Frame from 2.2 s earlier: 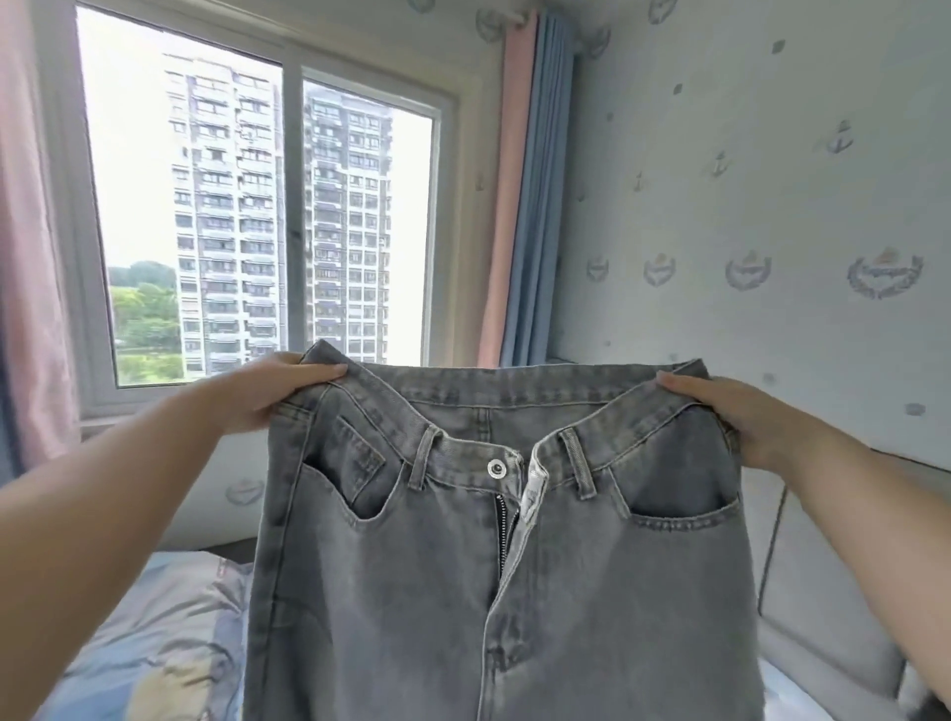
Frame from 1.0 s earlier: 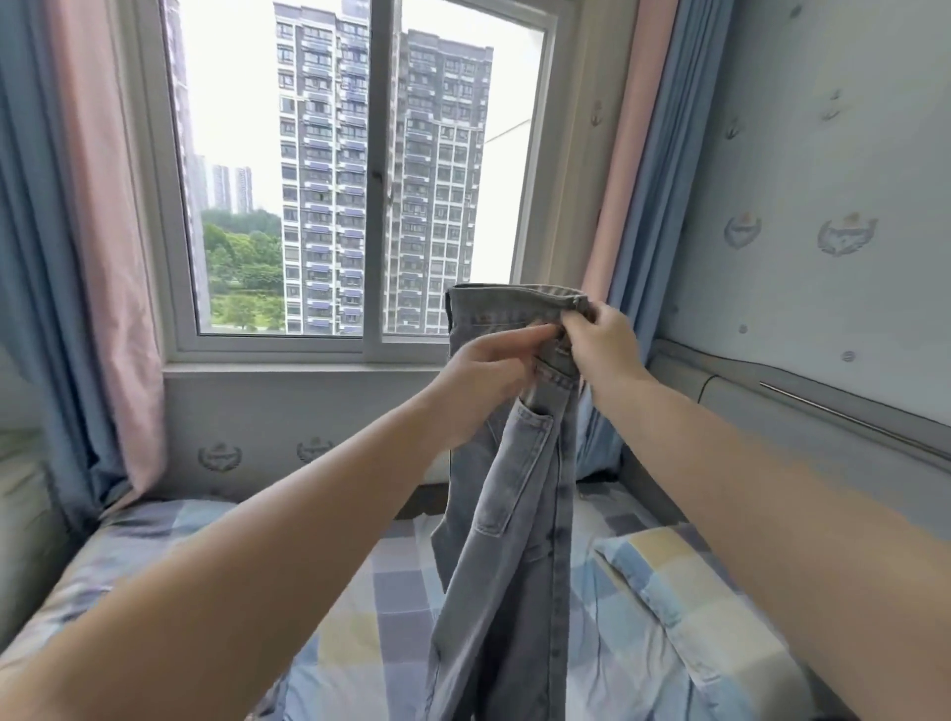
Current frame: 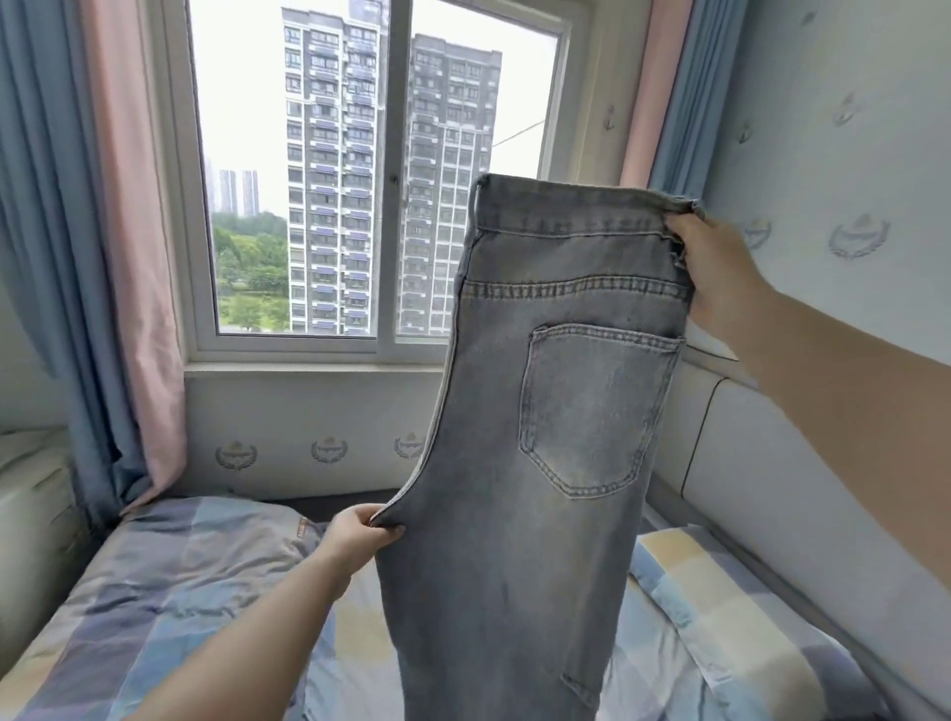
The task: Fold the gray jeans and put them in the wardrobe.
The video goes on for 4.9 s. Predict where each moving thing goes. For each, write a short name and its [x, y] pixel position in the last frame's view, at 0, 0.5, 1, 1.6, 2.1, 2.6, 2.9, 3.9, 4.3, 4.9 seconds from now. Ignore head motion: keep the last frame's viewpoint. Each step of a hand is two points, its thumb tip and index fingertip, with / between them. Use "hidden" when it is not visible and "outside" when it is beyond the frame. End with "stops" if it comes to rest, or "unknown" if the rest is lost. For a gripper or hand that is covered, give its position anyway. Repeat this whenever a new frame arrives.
gray jeans: [528, 476] [465, 435] [467, 389] outside outside outside outside outside outside outside
left hand: [398, 538]/[406, 521] [360, 408]/[363, 404] [365, 388]/[356, 379] outside outside outside outside [392, 668]/[361, 641] [386, 655]/[364, 634] [406, 714]/[391, 682]
right hand: [658, 219]/[645, 216] [611, 243]/[598, 243] [619, 238]/[615, 229] [634, 659]/[631, 655] outside outside outside [439, 652]/[445, 640] [440, 639]/[449, 625] [420, 709]/[428, 677]

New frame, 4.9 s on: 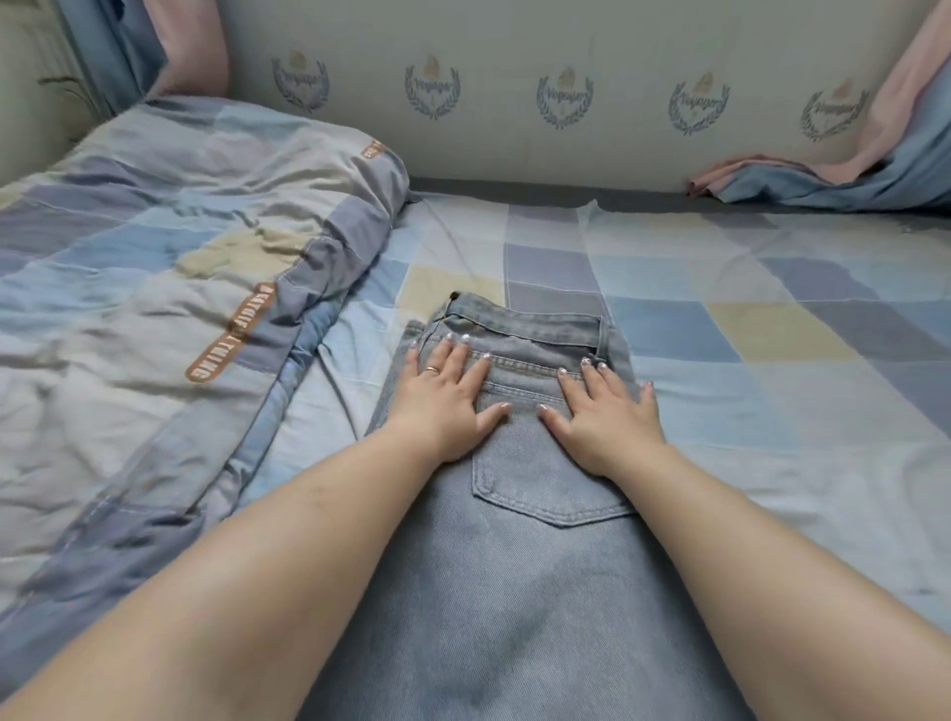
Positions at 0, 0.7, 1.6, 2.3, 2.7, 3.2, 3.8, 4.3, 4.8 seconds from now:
gray jeans: [520, 528] [510, 657] outside hidden outside [515, 536] [504, 553] [498, 540] [509, 555]
left hand: [508, 400]/[485, 350] [380, 644]/[369, 542] outside unknown
right hand: [539, 405]/[562, 367] [613, 669]/[625, 562] unknown

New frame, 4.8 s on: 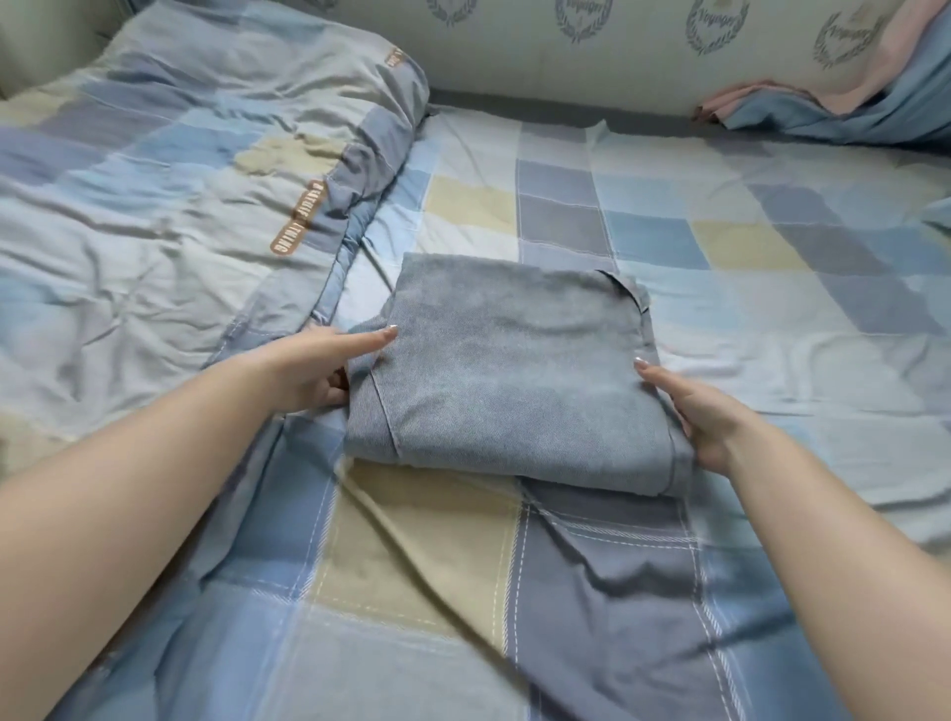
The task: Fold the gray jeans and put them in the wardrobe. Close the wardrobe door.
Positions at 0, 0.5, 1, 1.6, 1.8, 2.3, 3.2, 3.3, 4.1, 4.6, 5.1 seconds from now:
gray jeans: [517, 375] [523, 393] hidden hidden hidden hidden hidden hidden hidden hidden hidden
left hand: [401, 335]/[397, 349] [430, 372]/[424, 360] outside/[844, 207] unknown
right hand: [629, 366]/[615, 379] [628, 403]/[613, 397] unknown

